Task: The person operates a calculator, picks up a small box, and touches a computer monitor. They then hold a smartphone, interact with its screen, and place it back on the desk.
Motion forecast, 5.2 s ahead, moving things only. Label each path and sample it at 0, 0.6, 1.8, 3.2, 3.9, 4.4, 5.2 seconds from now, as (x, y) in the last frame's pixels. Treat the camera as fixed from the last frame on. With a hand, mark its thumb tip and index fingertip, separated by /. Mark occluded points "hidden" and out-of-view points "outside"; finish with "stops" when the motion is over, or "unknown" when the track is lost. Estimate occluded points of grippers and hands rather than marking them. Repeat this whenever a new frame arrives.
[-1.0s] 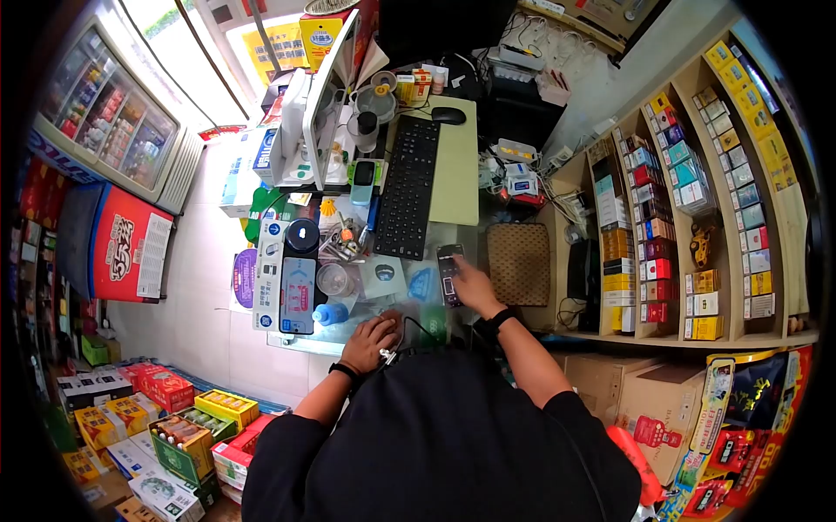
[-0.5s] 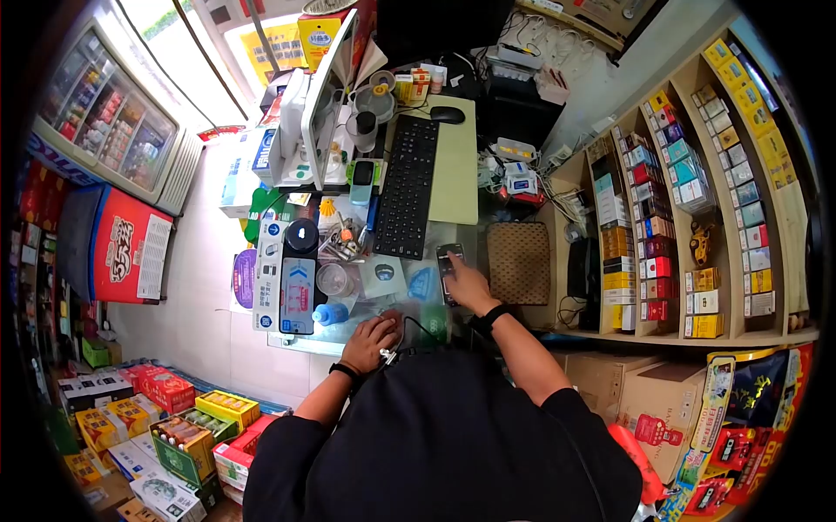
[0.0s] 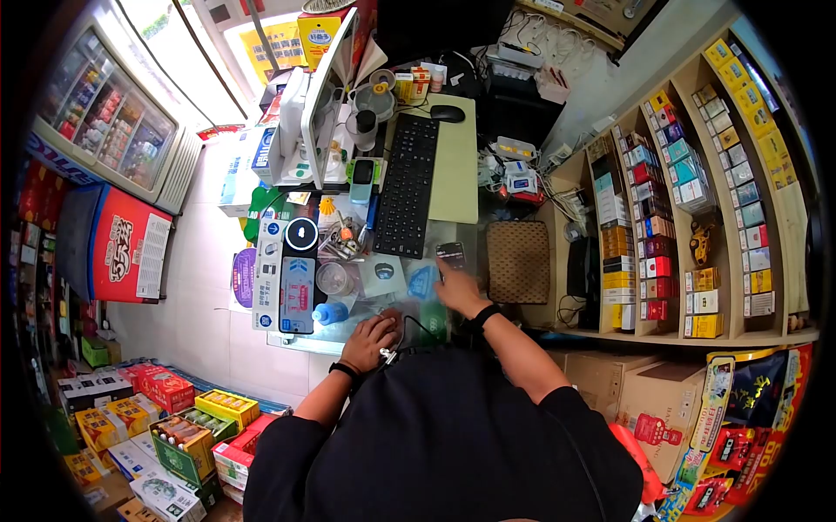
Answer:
right hand: (437, 285)/(439, 256) (441, 271)/(442, 253) (465, 249)/(472, 251) (456, 247)/(464, 249) (452, 284)/(469, 263) (437, 278)/(459, 249) (462, 301)/(469, 274)

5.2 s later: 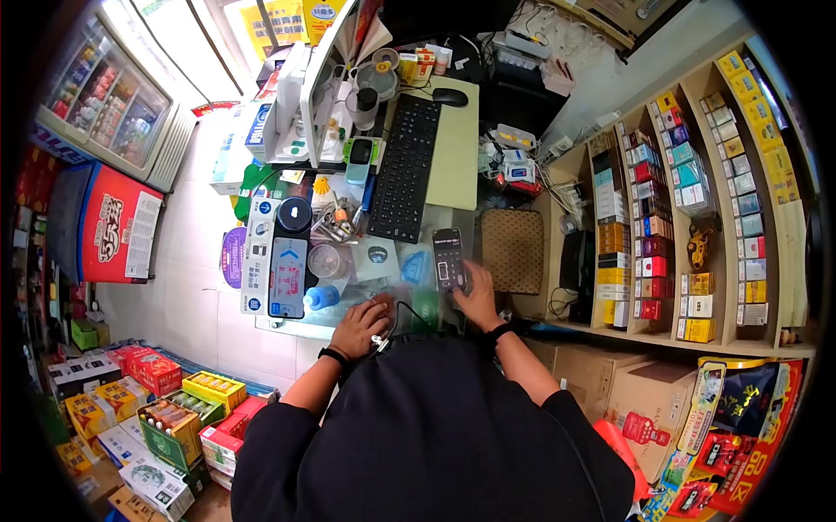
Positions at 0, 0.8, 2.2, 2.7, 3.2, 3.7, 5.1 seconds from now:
black smartphone: (448, 260) (447, 261) (450, 258) (459, 248) (462, 186) stops
left hand: (380, 332)/(386, 320) (379, 332)/(387, 320) (379, 332)/(388, 319) (379, 335)/(388, 320) (378, 329)/(391, 319) (386, 339)/(389, 323) (366, 464)/(361, 465)
right hand: (457, 289)/(465, 262) (437, 292)/(461, 257) (450, 284)/(458, 247) (453, 263)/(475, 242) (459, 193)/(483, 178) (448, 307)/(453, 286) (443, 331)/(445, 299)

